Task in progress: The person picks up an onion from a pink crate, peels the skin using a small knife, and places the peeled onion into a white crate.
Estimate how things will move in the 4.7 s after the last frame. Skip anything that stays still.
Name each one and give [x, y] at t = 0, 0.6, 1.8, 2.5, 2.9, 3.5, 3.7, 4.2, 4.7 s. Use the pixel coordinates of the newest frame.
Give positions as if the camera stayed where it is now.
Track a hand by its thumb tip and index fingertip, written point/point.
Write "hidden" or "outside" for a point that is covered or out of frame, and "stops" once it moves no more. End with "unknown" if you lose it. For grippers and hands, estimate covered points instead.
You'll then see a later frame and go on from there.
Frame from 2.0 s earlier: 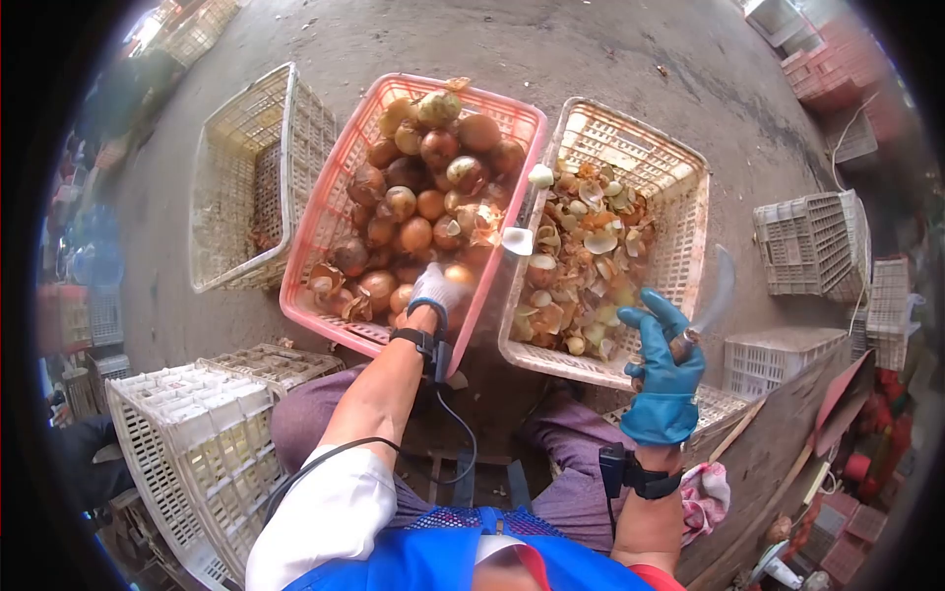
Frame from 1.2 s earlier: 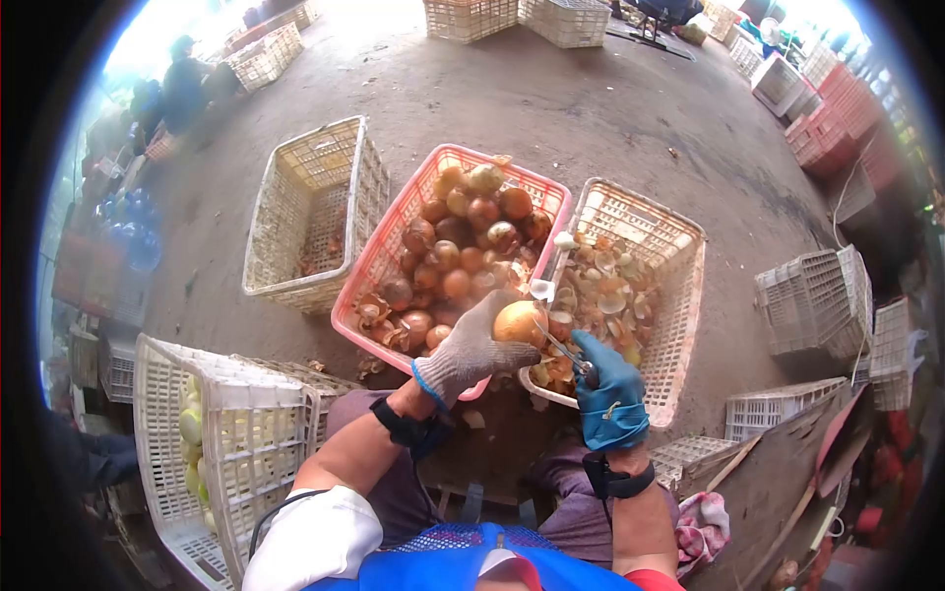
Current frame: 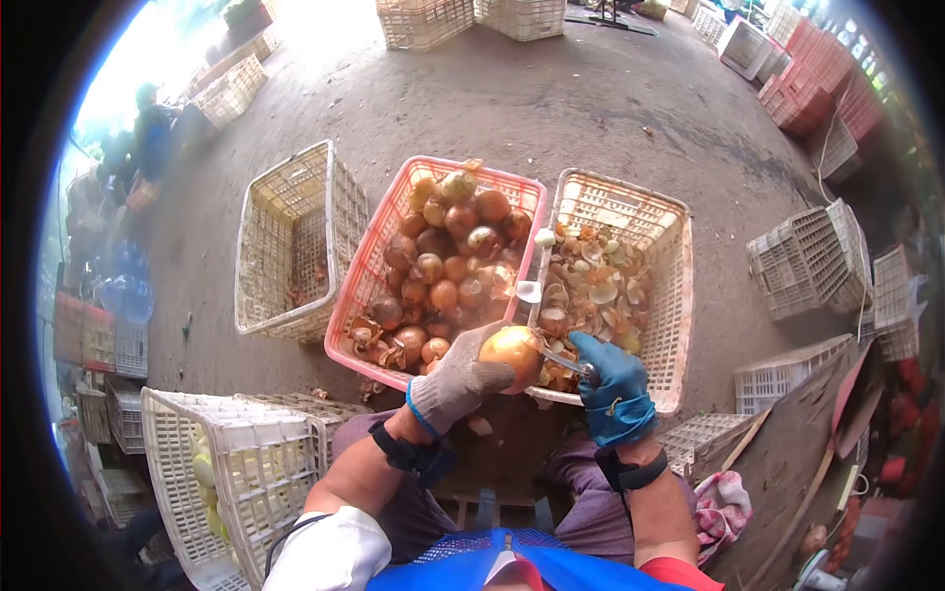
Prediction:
small curved knife: [565, 363] [570, 382] [638, 328] [568, 363] [558, 373] [572, 360] [558, 359] [580, 355] [573, 353]
yellow-brown onion: [511, 356] [535, 384] [538, 339] [551, 349] [557, 365] [503, 328] [501, 334] [486, 316] [513, 333]
left hand: [526, 376]/[526, 338] [542, 413]/[539, 363] [547, 370]/[530, 311] [535, 347]/[560, 328] [543, 362]/[564, 339] [521, 357]/[501, 298] [519, 366]/[503, 307] [494, 337]/[492, 294] [517, 350]/[521, 309]
right hand: [586, 366]/[575, 335] [551, 386]/[554, 357] [585, 351]/[581, 325] [591, 363]/[594, 323] [593, 358]/[599, 316] [574, 370]/[570, 341] [567, 377]/[560, 347] [579, 368]/[573, 341] [595, 367]/[585, 334]

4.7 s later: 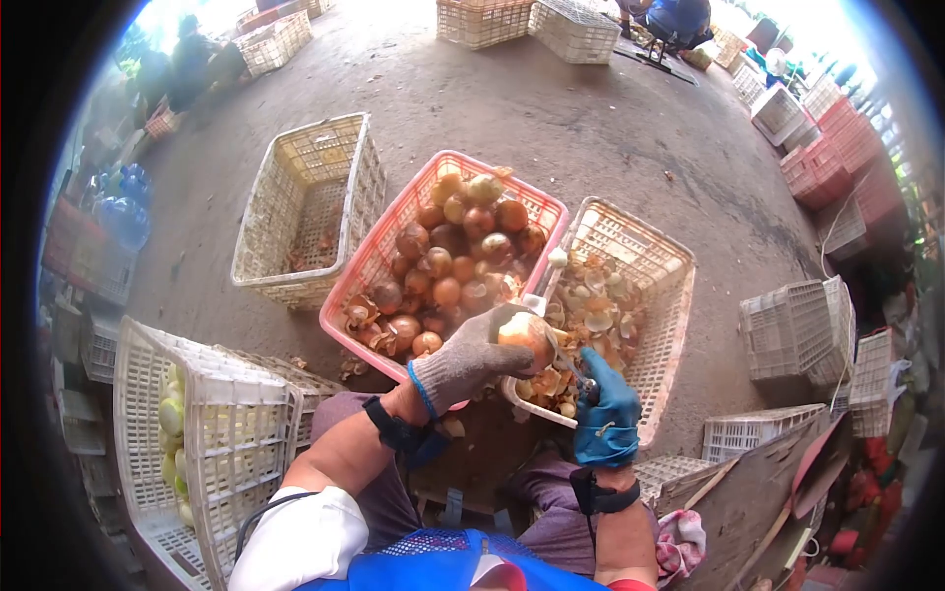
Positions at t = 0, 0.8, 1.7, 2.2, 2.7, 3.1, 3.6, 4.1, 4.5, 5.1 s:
small curved knife: [574, 371] [568, 375] [575, 364] [579, 359] [590, 362] [583, 384] [609, 348] [600, 354] [584, 374] [602, 360]
yellow-brown onion: [526, 341] [526, 338] [534, 338] [531, 332] [549, 361] [545, 378] [538, 357] [552, 350] [551, 370] [550, 372]
left hand: [529, 358]/[536, 320] [532, 360]/[537, 315] [545, 360]/[541, 311] [548, 360]/[539, 310] [552, 388]/[552, 344] [543, 405]/[553, 358] [549, 367]/[549, 338] [561, 374]/[556, 328] [556, 399]/[559, 355] [550, 394]/[557, 358]
right hand: [592, 388]/[589, 355] [582, 387]/[579, 358] [567, 389]/[564, 367] [565, 384]/[560, 372] [560, 386]/[573, 352] [566, 392]/[573, 358] [584, 369]/[585, 358] [571, 376]/[591, 342] [574, 392]/[577, 356] [581, 382]/[578, 366]

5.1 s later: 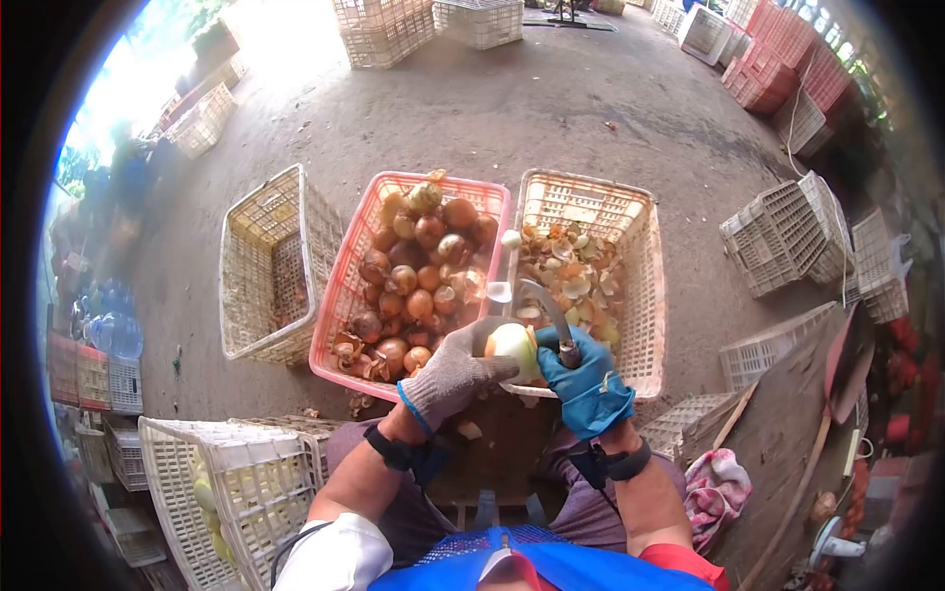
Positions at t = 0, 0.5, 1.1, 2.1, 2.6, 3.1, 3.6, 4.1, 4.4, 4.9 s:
small curved knife: [560, 325] [553, 337] [532, 340] [567, 311] [573, 318] [525, 342] [530, 333] [563, 306] [546, 316] [529, 349]
yellow-brown onion: [511, 352] [477, 318] [480, 318] [503, 340] [482, 318] [476, 312] [476, 312] [496, 330] [500, 338] [505, 356]
left hand: [514, 373]/[516, 336] [468, 318]/[480, 290] [487, 330]/[480, 294] [515, 348]/[514, 324] [478, 317]/[488, 294] [473, 319]/[472, 290] [494, 326]/[470, 289] [493, 332]/[496, 298] [517, 350]/[508, 318] [523, 380]/[513, 338]
right hand: [544, 352]/[538, 338] [551, 347]/[552, 312] [557, 351]/[551, 314] [533, 342]/[537, 339] [557, 330]/[572, 302] [541, 349]/[534, 319] [516, 356]/[513, 344] [527, 334]/[528, 322] [522, 344]/[528, 322] [533, 369]/[523, 332]

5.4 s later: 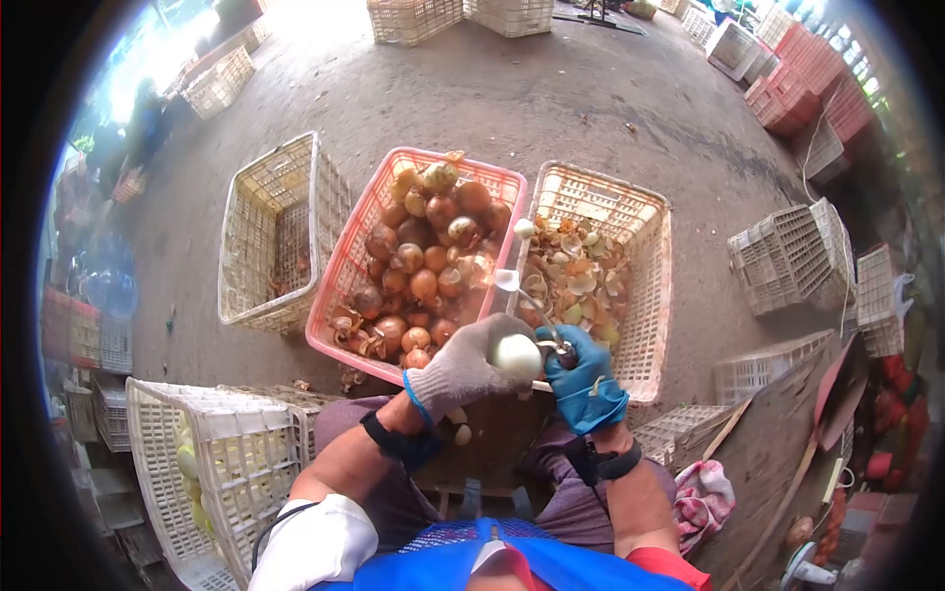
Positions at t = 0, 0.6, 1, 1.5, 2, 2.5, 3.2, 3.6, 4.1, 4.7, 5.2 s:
small curved knife: [551, 329] [602, 282] [598, 289] [604, 308] [598, 302] [532, 342] [526, 341] [531, 338] [552, 323] [576, 306] [550, 331]
yellow-brown onion: [517, 358] [300, 308] hidden hidden hidden hidden hidden hidden hidden hidden hidden
orange-brown onion: hidden hidden hidden hidden [425, 281] [486, 306] [504, 335] [519, 348] [521, 334] [482, 287] [481, 290]
left hand: [532, 382]/[529, 336] [260, 311]/[295, 288] [170, 376]/[178, 365] [422, 287]/[404, 286] [432, 274]/[418, 276] [508, 329]/[498, 283] [519, 359]/[507, 316] [531, 373]/[523, 325] [533, 363]/[520, 305] [464, 283]/[498, 278] [480, 301]/[479, 260]
right hand: [543, 359]/[542, 332] [582, 314]/[586, 298] [574, 327]/[580, 308] [575, 333]/[582, 312] [571, 329]/[582, 307] [553, 354]/[551, 317] [555, 346]/[550, 321] [565, 344]/[564, 315] [541, 383]/[540, 374] [545, 339]/[540, 332] [543, 348]/[543, 332]

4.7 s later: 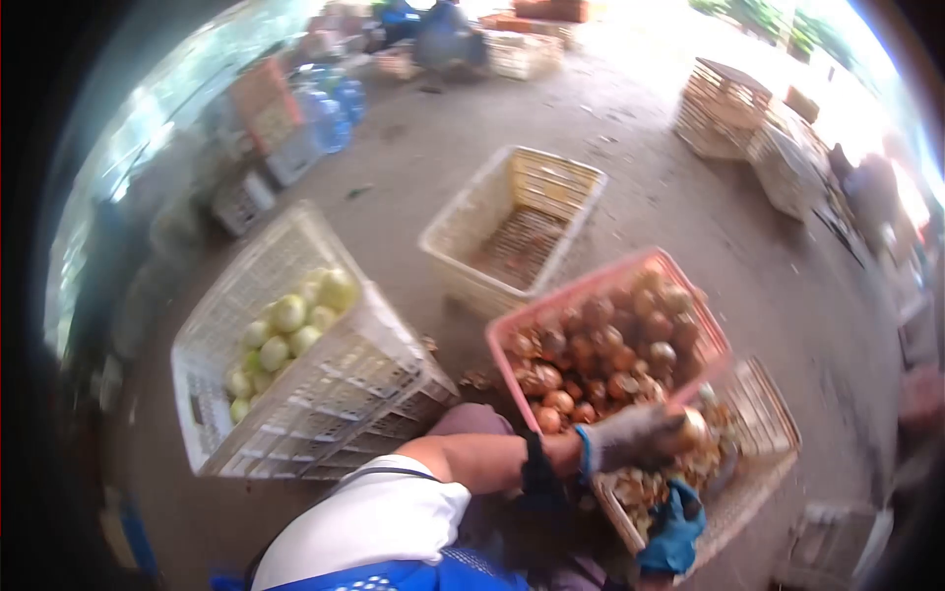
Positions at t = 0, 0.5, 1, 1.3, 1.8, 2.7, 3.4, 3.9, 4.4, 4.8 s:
small curved knife: [712, 485] [690, 491] [689, 497] [687, 498] [686, 488] [722, 497] [694, 497] [681, 485] stops
orange-brown onion: [684, 428] [691, 435] [690, 439] [684, 440] [678, 448] [670, 496] [681, 449] [680, 436] [682, 438] [684, 444]
left hand: [681, 419]/[692, 429] [695, 445]/[698, 410] [692, 447]/[696, 412] [684, 455]/[692, 414] [684, 458]/[688, 424] [672, 506]/[683, 477] [674, 481]/[695, 428] [674, 470]/[689, 410] [684, 462]/[691, 417] [688, 465]/[694, 424]
right hand: [674, 491]/[674, 483] [677, 498]/[684, 487] [685, 499]/[688, 488] [686, 500]/[679, 491] [696, 506]/[699, 494] [695, 503]/[699, 491] [685, 502]/[698, 486] [662, 504]/[669, 492] [681, 500]/[699, 482] [688, 498]/[705, 480]

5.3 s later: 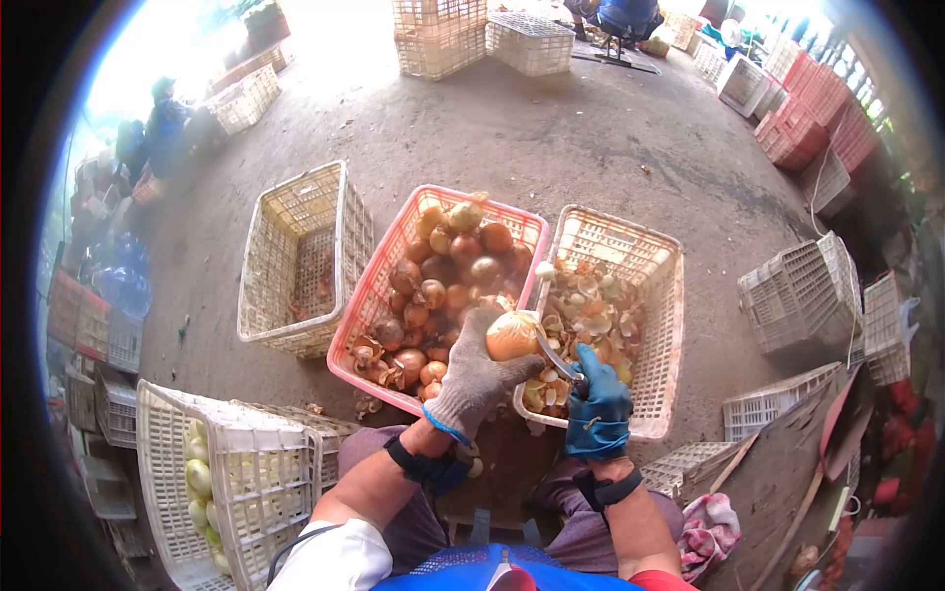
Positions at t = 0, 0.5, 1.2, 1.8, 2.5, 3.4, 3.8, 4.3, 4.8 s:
small curved knife: [558, 362] [600, 347] [563, 371] [578, 356] [554, 368] [551, 367] [550, 368] [565, 357] [547, 374]
orange-brown onion: [514, 338] [532, 359] [530, 355] [520, 349] [521, 342] [512, 332] [511, 331] [513, 336] [523, 346]
left hand: [537, 365]/[507, 318] [546, 391]/[535, 333] [537, 385]/[538, 325] [534, 377]/[517, 319] [516, 355]/[516, 316] [505, 345]/[511, 305] [511, 344]/[515, 304] [523, 357]/[516, 308] [523, 358]/[532, 323]
right hand: [572, 373]/[577, 354] [571, 371]/[576, 350] [589, 390]/[586, 350] [558, 385]/[558, 376] [581, 384]/[588, 347] [570, 383]/[575, 355] [567, 384]/[570, 359] [541, 397]/[531, 398] [573, 382]/[574, 361]

